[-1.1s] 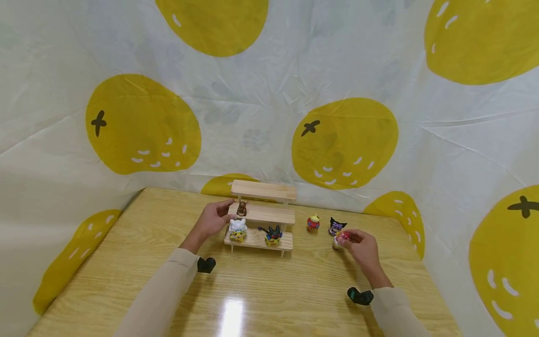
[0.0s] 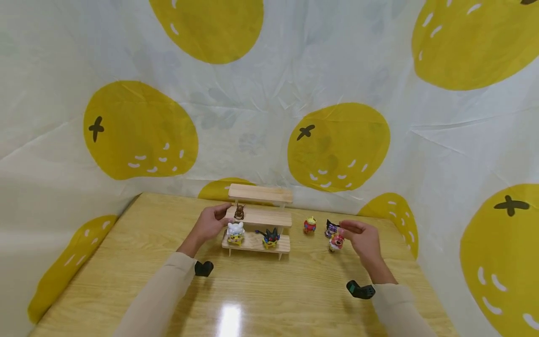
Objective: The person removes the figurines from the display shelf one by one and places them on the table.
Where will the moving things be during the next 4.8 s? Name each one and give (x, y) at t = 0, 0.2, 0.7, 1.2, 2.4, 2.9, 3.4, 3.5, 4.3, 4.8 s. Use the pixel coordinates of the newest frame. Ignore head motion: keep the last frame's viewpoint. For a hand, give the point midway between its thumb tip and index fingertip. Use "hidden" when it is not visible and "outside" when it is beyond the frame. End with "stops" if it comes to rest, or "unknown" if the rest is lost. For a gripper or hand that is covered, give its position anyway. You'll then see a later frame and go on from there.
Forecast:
right hand: (346, 226) (338, 225) (318, 221) (301, 217) (274, 213) (264, 213) (255, 213) (254, 213) (242, 210) (241, 211)

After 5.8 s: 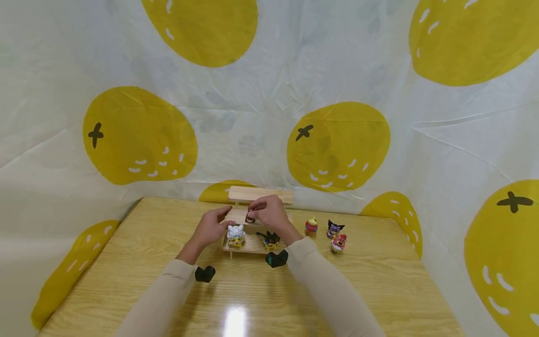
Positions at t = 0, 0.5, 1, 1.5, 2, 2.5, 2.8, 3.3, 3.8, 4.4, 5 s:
small brown figurine: (250, 217) (255, 217) (261, 218) (265, 217) (270, 218) (275, 218) (279, 218) (285, 219) (294, 221) (303, 223) (308, 227)
right hand: (253, 212) (259, 213) (264, 213) (269, 213) (273, 213) (279, 213) (283, 214) (289, 215) (299, 217) (307, 219) (313, 223)

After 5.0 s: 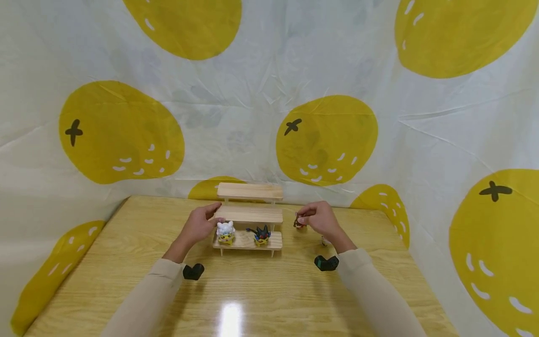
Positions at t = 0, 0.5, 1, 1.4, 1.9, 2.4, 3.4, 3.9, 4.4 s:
small brown figurine: (298, 222) (300, 223) (300, 226) (300, 227) (301, 227) (302, 229) (302, 232) stops
right hand: (303, 218) (306, 221) (306, 223) (307, 224) (307, 226) (307, 228) (307, 231) stops

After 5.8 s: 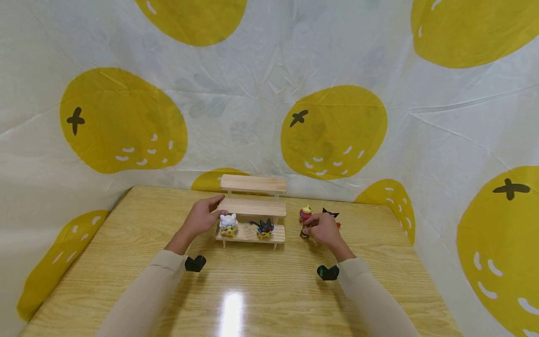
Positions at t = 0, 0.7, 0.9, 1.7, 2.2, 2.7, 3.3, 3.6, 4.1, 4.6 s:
right hand: (309, 229) (309, 229) (308, 229) (309, 229) (311, 228) (312, 228) (291, 232) (280, 232) (265, 230) (265, 232)

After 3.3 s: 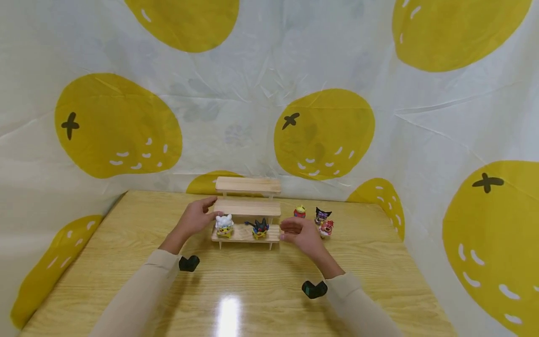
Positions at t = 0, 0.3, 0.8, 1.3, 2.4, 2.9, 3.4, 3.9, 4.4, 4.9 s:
black cat figurine with yellow base: (259, 229) (259, 229) (261, 228) (262, 228) (277, 232) (283, 234) (289, 237) (295, 239) (303, 242) (308, 244)
right hand: (285, 231) (274, 231) (260, 230) (260, 231) (277, 234) (283, 236) (289, 237) (297, 240) (304, 243) (309, 245)

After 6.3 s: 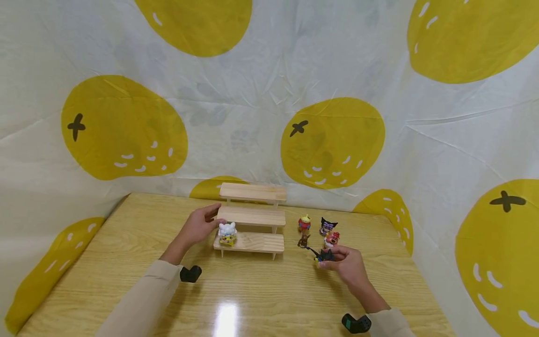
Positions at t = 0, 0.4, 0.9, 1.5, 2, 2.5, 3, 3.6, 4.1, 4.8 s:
black cat figurine with yellow base: (323, 258) (325, 259) (326, 259) (329, 261) (331, 261) stops
right hand: (327, 260) (328, 261) (331, 260) (332, 261) (335, 261) stops

